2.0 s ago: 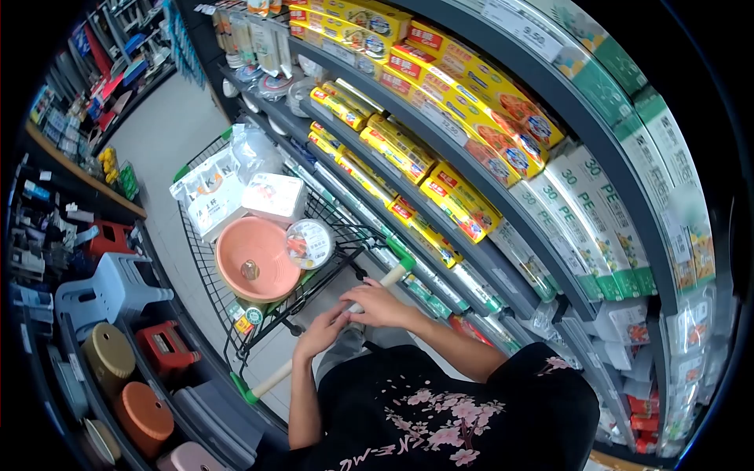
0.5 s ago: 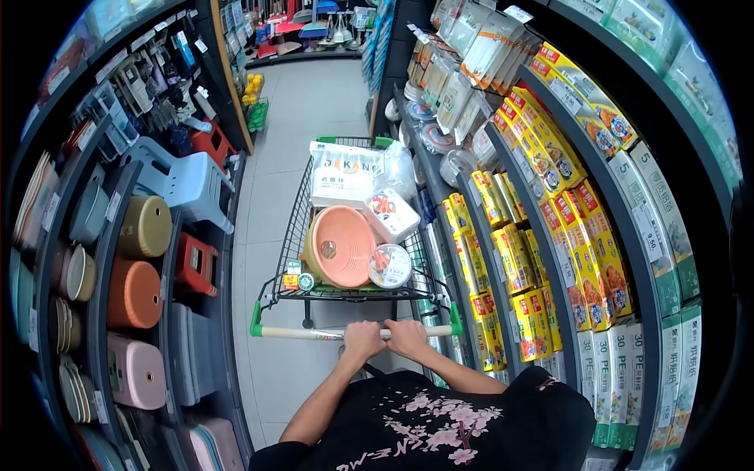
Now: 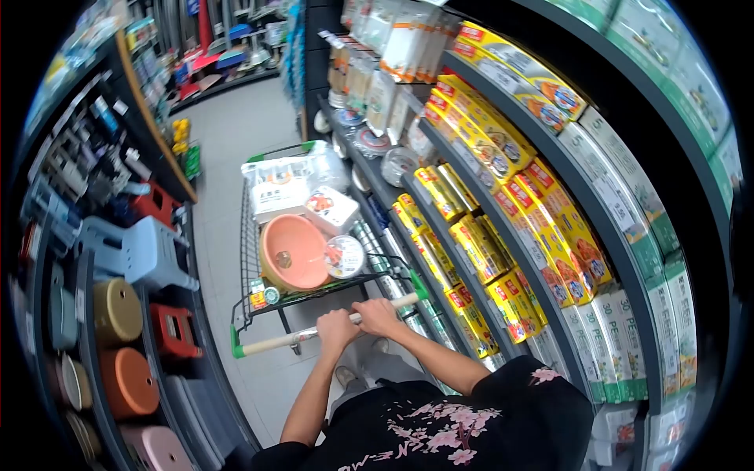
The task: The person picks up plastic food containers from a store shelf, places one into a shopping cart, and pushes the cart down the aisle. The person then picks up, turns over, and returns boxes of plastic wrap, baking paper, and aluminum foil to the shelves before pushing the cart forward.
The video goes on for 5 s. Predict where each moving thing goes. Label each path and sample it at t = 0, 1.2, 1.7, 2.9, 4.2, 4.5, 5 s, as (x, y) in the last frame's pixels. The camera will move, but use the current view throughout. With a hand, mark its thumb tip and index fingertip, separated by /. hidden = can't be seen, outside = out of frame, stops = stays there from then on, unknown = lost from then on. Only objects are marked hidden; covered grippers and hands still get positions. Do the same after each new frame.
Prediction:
shopping cart with green-trimmed handle: (312, 241) (305, 178) stops
yellow Glad aluminum foil box: (527, 67) (527, 67) (527, 67) (516, 89) (504, 123) (461, 94) (421, 120)
left hand: (362, 323)/(349, 323) (510, 197)/(509, 189) (497, 69)/(494, 62) (437, 44)/(439, 46) (424, 182)/(443, 156) (433, 161)/(442, 135) (395, 94)/(407, 91)
right hand: (363, 321)/(359, 312) (517, 219)/(523, 197) (577, 121)/(587, 111) (595, 159)/(618, 163) (469, 117)/(519, 111) (430, 142)/(467, 124) (454, 165)/(472, 148)

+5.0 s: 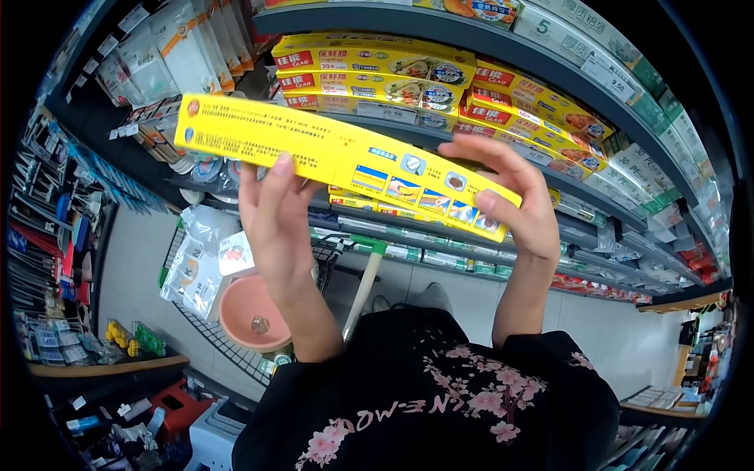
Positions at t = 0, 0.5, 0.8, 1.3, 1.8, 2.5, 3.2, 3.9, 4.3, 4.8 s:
yellow Glad aluminum foil box: (348, 159) (375, 185) (377, 182) (365, 191) (362, 190) (351, 187) (350, 202) (348, 201) stops
left hand: (275, 165)/(279, 134) (214, 203)/(217, 172) (217, 206)/(225, 174) (225, 215)/(208, 189) (233, 220)/(209, 193) (237, 221)/(195, 191) (222, 237)/(200, 193) (222, 239)/(198, 195) (221, 238)/(195, 202) (217, 239)/(190, 203)
right hand: (475, 201)/(462, 144) (540, 186)/(524, 152) (555, 197)/(554, 139) (520, 205)/(552, 132) (518, 199)/(544, 127) (513, 196)/(524, 136) (522, 218)/(542, 148) (522, 214)/(546, 143) (520, 207)/(538, 137) (523, 199)/(534, 135)

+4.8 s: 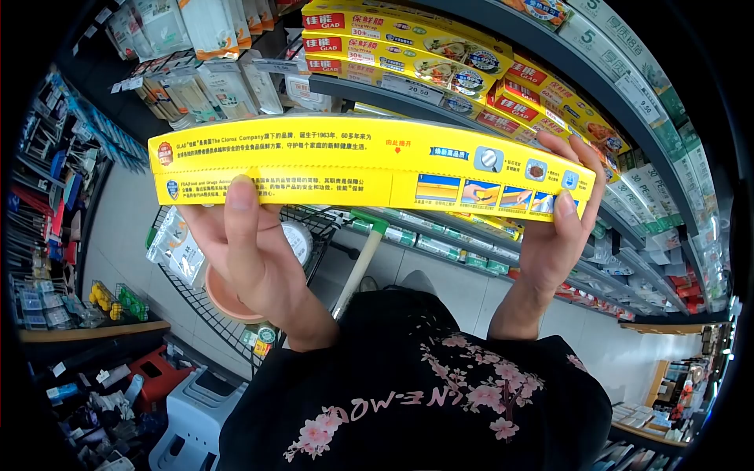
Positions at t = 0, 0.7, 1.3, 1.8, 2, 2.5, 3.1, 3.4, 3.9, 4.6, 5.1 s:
yellow Glad aluminum foil box: (383, 162) (380, 164) (385, 169) (393, 172) (398, 177) (406, 185) (414, 187) (408, 185) (411, 180) (415, 162) (409, 154)
left hand: (227, 195)/(197, 151) (225, 198)/(187, 156) (230, 194)/(204, 153) (230, 191)/(205, 151) (228, 192)/(204, 154) (243, 193)/(199, 166) (247, 195)/(202, 168) (240, 192)/(201, 166) (246, 188)/(211, 162) (274, 147)/(277, 127) (300, 144)/(314, 133)
right hand: (565, 196)/(575, 136) (560, 197)/(568, 137) (557, 209)/(570, 140) (571, 216)/(570, 142) (579, 221)/(568, 144) (590, 231)/(570, 152) (579, 238)/(582, 155) (560, 245)/(587, 154) (562, 238)/(597, 155) (497, 234)/(567, 150) (476, 212)/(554, 153)

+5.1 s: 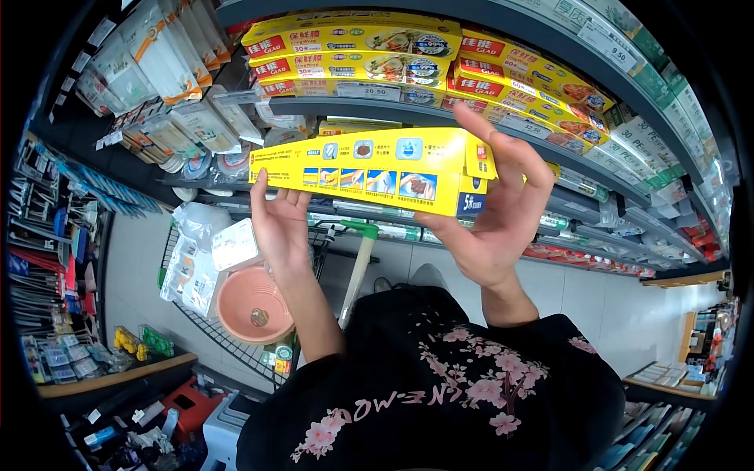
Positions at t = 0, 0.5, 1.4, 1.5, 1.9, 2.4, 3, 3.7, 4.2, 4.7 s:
yellow Glad aluminum foil box: (353, 167) (354, 172) (343, 183) (345, 184) (349, 185) (347, 187) (340, 191) (331, 195) (326, 200) (318, 206)
left hand: (260, 177)/(274, 160) (261, 181)/(274, 164) (208, 228)/(189, 207) (204, 231)/(191, 209) (200, 239)/(188, 216) (199, 245)/(184, 222) (198, 253)/(182, 226) (200, 255)/(177, 231) (197, 258)/(176, 233) (191, 259)/(171, 233)
right hand: (419, 220)/(495, 135) (422, 221)/(488, 143) (484, 213)/(543, 172) (486, 212)/(544, 172) (507, 216)/(547, 165) (526, 217)/(545, 164) (535, 209)/(548, 171) (546, 210)/(549, 173) (539, 209)/(544, 179) (527, 220)/(532, 188)

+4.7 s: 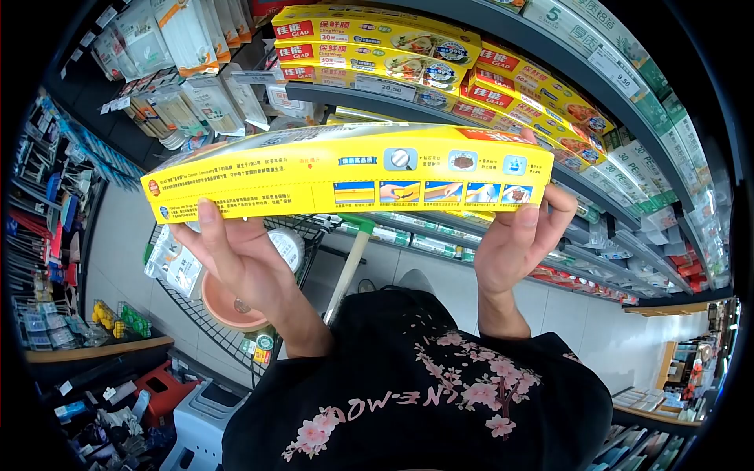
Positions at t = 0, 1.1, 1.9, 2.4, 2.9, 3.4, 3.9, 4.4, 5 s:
yellow Glad aluminum foil box: (348, 170) (352, 170) (347, 168) (343, 163) (343, 164) (346, 161) (352, 159) (376, 137) (419, 4)
left hand: (200, 212)/(181, 187) (212, 203)/(185, 182) (209, 199)/(186, 181) (207, 198)/(186, 179) (207, 195)/(188, 177) (211, 190)/(194, 174) (215, 186)/(196, 171) (246, 161)/(217, 143) (312, 32)/(251, 23)
right hand: (534, 209)/(539, 183) (515, 208)/(533, 188) (510, 201)/(527, 184) (508, 194)/(526, 179) (520, 206)/(519, 180) (520, 201)/(514, 177) (518, 195)/(519, 173) (544, 179)/(549, 167) (584, 74)/(599, 72)

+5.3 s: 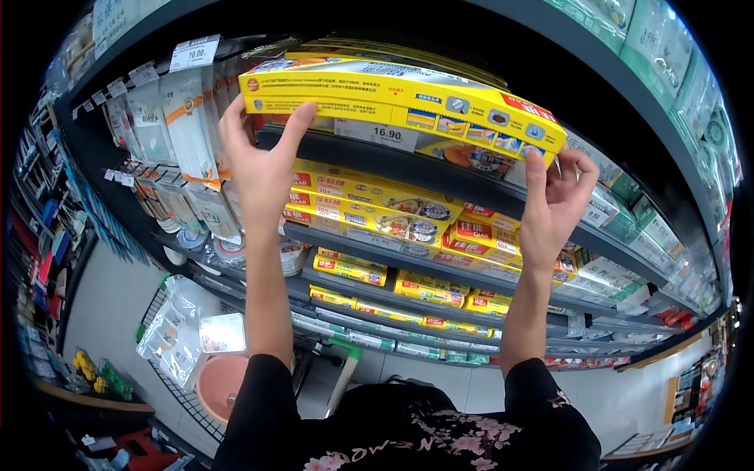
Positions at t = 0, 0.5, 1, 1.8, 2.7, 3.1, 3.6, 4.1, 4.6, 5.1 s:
yellow Glad aluminum foil box: (403, 100) (397, 79) (390, 99) (290, 263) (390, 267) (433, 281) (452, 279) (474, 296) (473, 300) (472, 304)
left hand: (311, 111)/(263, 93) (312, 96)/(276, 79) (271, 116)/(253, 100) (365, 337)/(337, 278) (270, 277)/(226, 221) (321, 242)/(289, 237) (306, 272)/(299, 242) (341, 268)/(343, 252) (340, 274)/(342, 255) (333, 296)/(328, 274)
right hand: (536, 159)/(559, 148) (516, 140)/(551, 104) (536, 158)/(579, 119) (410, 332)/(420, 270) (524, 301)/(546, 264) (548, 278)/(531, 274) (538, 287)/(538, 264) (530, 326)/(559, 288) (523, 330)/(554, 294) (530, 330)/(554, 286)

